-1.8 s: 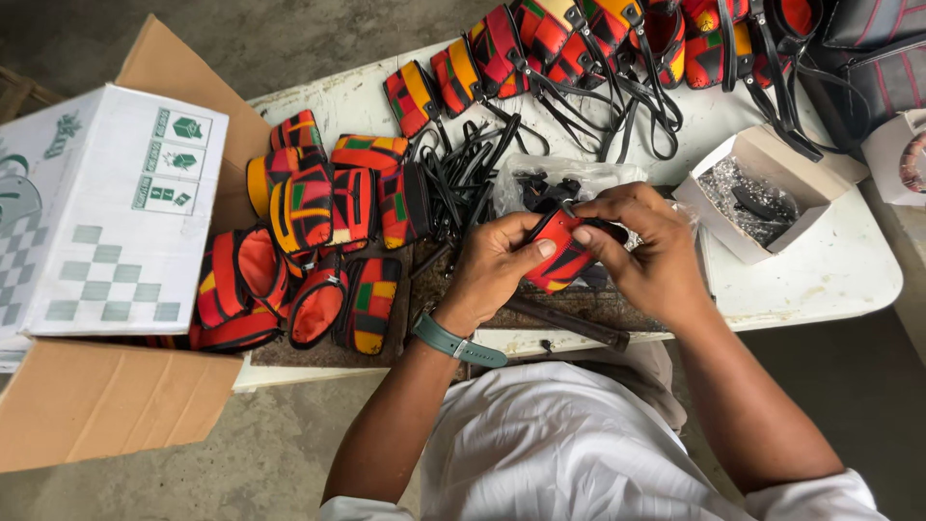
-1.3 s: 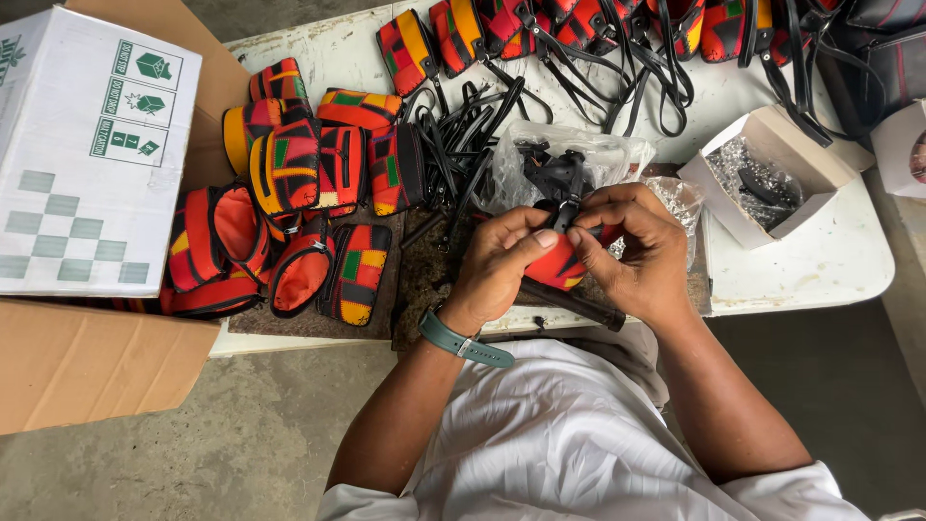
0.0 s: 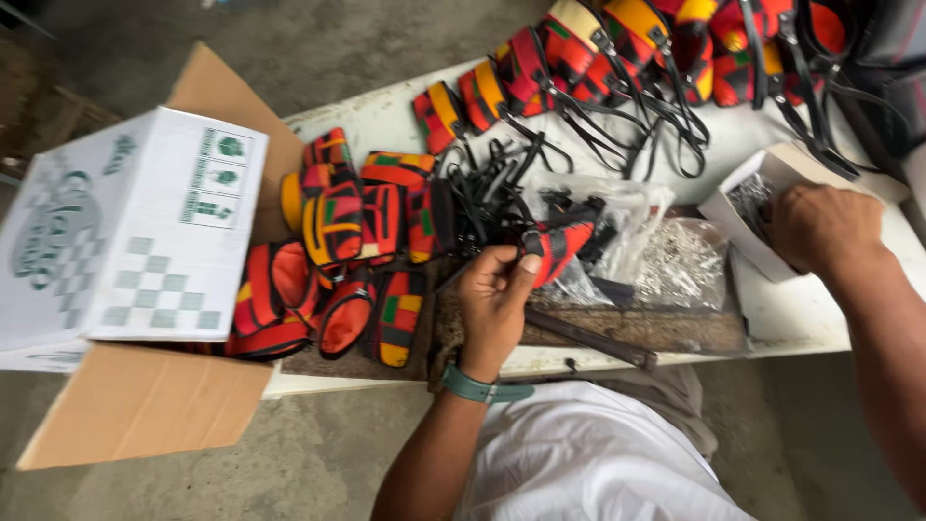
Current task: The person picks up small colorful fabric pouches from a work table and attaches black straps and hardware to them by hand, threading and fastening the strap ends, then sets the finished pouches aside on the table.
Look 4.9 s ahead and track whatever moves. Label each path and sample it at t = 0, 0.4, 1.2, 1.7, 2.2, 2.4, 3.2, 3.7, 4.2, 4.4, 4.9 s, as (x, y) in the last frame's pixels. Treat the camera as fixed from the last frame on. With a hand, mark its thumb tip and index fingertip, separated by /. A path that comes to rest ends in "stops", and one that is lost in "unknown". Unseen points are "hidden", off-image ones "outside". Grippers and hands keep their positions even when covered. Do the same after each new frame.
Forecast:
red patchwork pouch with black wrist strap: (558, 246) (556, 265) (610, 282) (609, 287) (598, 260) (587, 261) (567, 247) (588, 289) (529, 358) (504, 405) (481, 403)
metal rivet punch: (453, 272) (453, 272) (453, 272) (453, 272) (453, 272) (453, 272) (453, 272) (453, 272) (453, 272) (453, 272) (471, 251)
left hand: (533, 261)/(528, 260) (530, 253)/(528, 255) (606, 248)/(603, 252) (609, 258)/(607, 256) (587, 248)/(586, 245) (587, 252)/(588, 247) (604, 267)/(598, 254) (565, 268)/(560, 273) (528, 301)/(527, 309) (507, 318)/(504, 315) (468, 263)/(463, 259)
right hand: (771, 211)/(788, 226) (776, 225)/(778, 221) (631, 237)/(639, 231) (624, 227)/(632, 219) (635, 239)/(645, 231) (608, 263)/(615, 249) (612, 267)/(637, 239) (605, 297)/(622, 247) (577, 401)/(558, 349) (546, 437)/(544, 423) (519, 414)/(520, 403)

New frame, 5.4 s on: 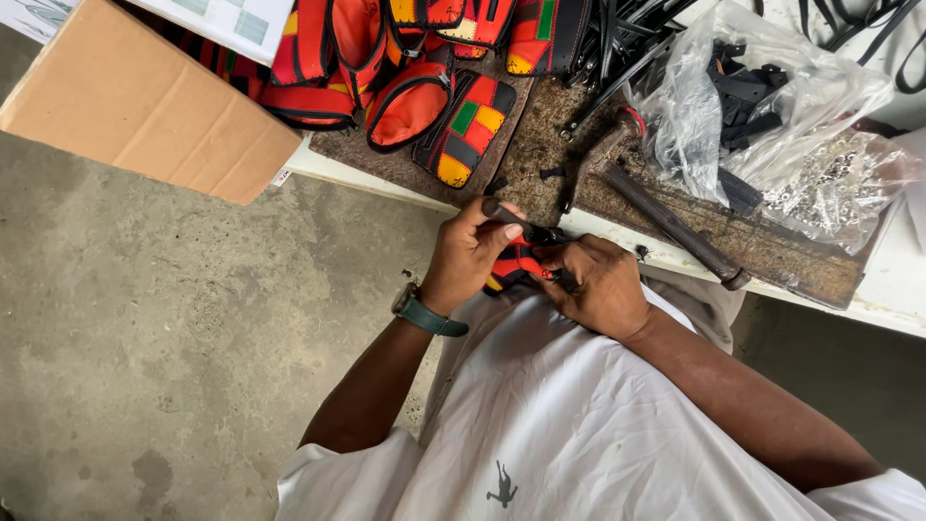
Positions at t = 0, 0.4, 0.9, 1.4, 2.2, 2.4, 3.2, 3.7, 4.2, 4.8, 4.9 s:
red patchwork pouch with black wrist strap: (518, 265) (533, 264) (534, 264) (532, 261) (519, 260) (514, 255) (690, 114) (640, 103) (555, 92) (629, 153) (640, 157)
dark metal hammer: (654, 214) (654, 214) (648, 178) outside (676, 182) (692, 200) stops
metal rivet punch: (506, 217) (527, 225) (528, 233) (529, 226) (496, 220) hidden hidden hidden hidden hidden hidden
left hand: (517, 228)/(517, 214) (530, 237)/(528, 222) (531, 241)/(527, 225) (531, 236)/(526, 225) (507, 228)/(503, 215) (501, 219)/(492, 207) (559, 115)/(582, 110) (577, 116)/(574, 33) (527, 125)/(503, 64) (578, 173)/(577, 126) (588, 183)/(585, 135)
right hand: (543, 281)/(553, 261) (563, 274)/(580, 241) (633, 201)/(651, 169) outside (637, 221)/(642, 187) (551, 291)/(529, 277) (724, 186)/(738, 178) (861, 91)/(767, 50) (899, 30)/(840, 55) outside outside

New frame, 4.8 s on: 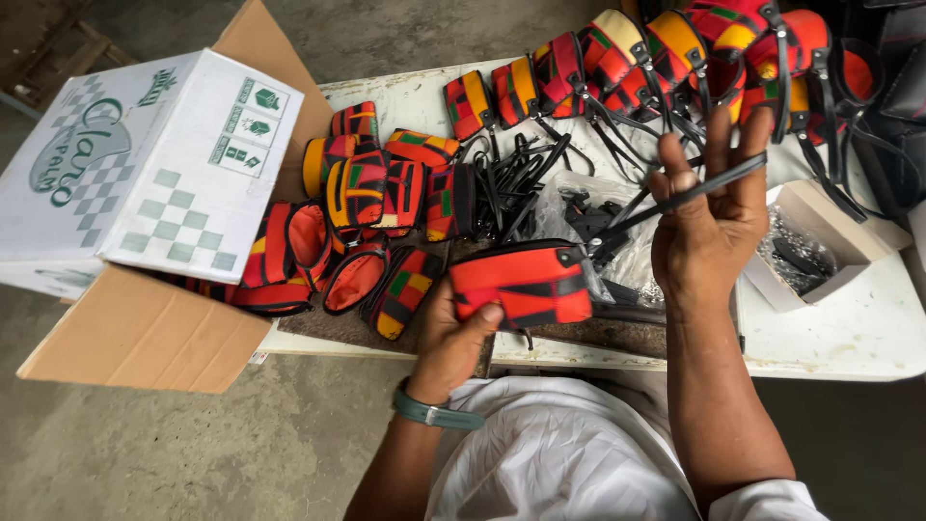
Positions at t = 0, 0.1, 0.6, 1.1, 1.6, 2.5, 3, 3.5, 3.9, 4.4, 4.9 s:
red patchwork pouch with black wrist strap: (521, 285) (532, 286) (466, 249) (494, 113) (458, 100) (449, 100) stops
red patchwork pouch: (354, 120) (354, 120) (354, 120) (354, 120) (354, 120) (358, 114) (355, 119) (360, 111) (375, 47) (517, 213) (485, 238)
left hand: (495, 305)/(487, 271) (506, 311)/(495, 275) (443, 263)/(431, 219) (501, 125)/(460, 92) (472, 88)/(437, 62) (395, 123)/(360, 107) (382, 143)/(371, 143) (378, 132)/(366, 127) (366, 45)/(356, 71) (459, 159)/(482, 183) (467, 186)/(519, 195)
right hand: (688, 182)/(750, 119) (673, 190)/(738, 122) (634, 263)/(644, 196) (522, 219)/(532, 151) (595, 219)/(629, 152) (610, 244)/(621, 202) (625, 253)/(632, 237) (623, 251)/(630, 233) (604, 245)/(609, 224) (558, 226)/(554, 180) (514, 248)/(523, 236)

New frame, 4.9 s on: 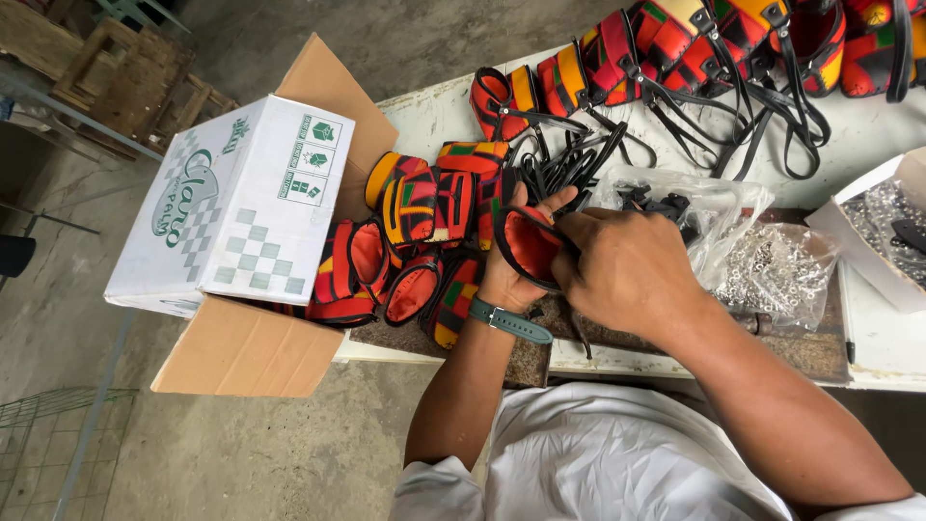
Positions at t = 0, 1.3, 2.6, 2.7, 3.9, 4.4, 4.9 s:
red patchwork pouch: (532, 246) (576, 266) (572, 277) (572, 279) (637, 278) (612, 273) (590, 280)
left hand: (516, 190)/(572, 194) (581, 251)/(541, 218) (556, 267)/(548, 238) (561, 266)/(551, 237) (627, 239)/(609, 209) (632, 278)/(590, 220) (598, 287)/(584, 256)
right hand: (563, 255)/(572, 241) (636, 272)/(634, 258) (757, 257)/(764, 258) (764, 263)/(775, 258) (671, 287)/(709, 261) (657, 286)/(693, 260) (734, 260)/(736, 256)

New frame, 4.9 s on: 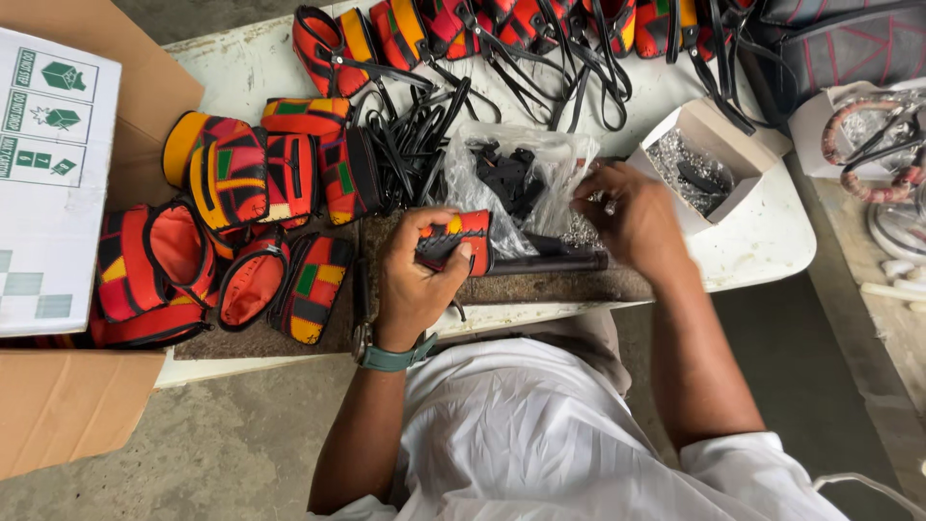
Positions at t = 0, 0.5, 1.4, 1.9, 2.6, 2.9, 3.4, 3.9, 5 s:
red patchwork pouch: (457, 242) (440, 250) (475, 211) (474, 228) (476, 225) (456, 233) (461, 229) (456, 246) (433, 198)
black wrist strap with metal ring: hidden hidden hidden hidden hidden hidden hidden (408, 141) (524, 212)
left hand: (464, 249)/(446, 219) (441, 236)/(429, 222) (477, 212)/(455, 187) (478, 228)/(453, 203) (484, 232)/(446, 203) (467, 256)/(411, 217) (458, 245)/(428, 216) (406, 162)/(409, 170) (522, 223)/(506, 209)
right hand: (574, 209)/(576, 205) (592, 203)/(593, 194) (508, 195)/(494, 192) (504, 216)/(486, 204) (506, 230)/(502, 220) (482, 258)/(479, 257) (479, 254)/(481, 253) (502, 267)/(501, 256) (557, 193)/(556, 183)

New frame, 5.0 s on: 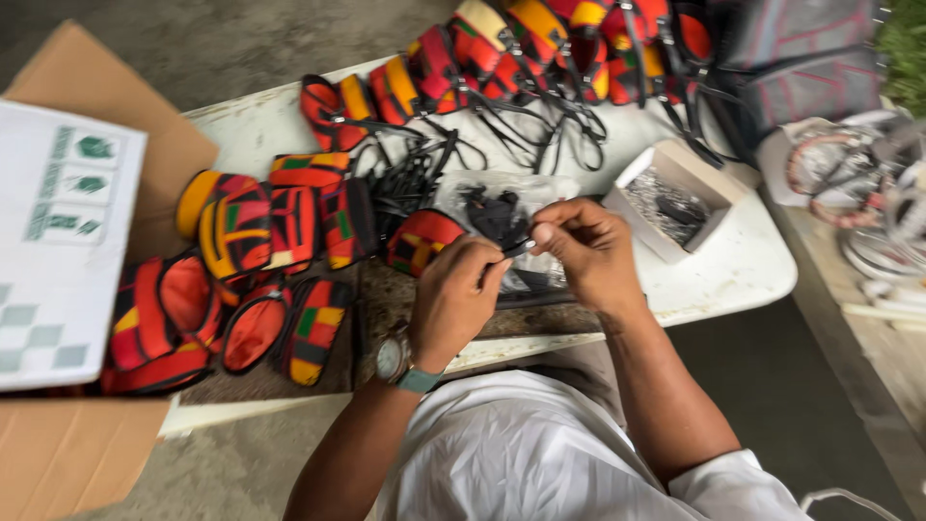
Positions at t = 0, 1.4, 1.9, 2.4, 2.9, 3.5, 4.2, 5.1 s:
black wrist strap with metal ring: (514, 250) (466, 318) (478, 304) (493, 313) (485, 316) (487, 307) (471, 299) (477, 320)
small black leather tab: hidden (515, 202) (538, 233) (514, 261) (506, 272) (510, 295) (505, 281) (506, 299)
left hand: (511, 261)/(496, 248) (464, 268)/(470, 260) (479, 264)/(478, 253) (486, 274)/(490, 251) (486, 277)/(487, 259) (501, 312)/(499, 290) (494, 296)/(493, 271) (498, 320)/(493, 291)
right hand: (544, 231)/(543, 222) (530, 209)/(522, 199) (550, 236)/(538, 227) (524, 270)/(524, 256) (519, 287)/(517, 271) (520, 306)/(523, 297) (510, 287)/(515, 278) (510, 304)/(530, 294)

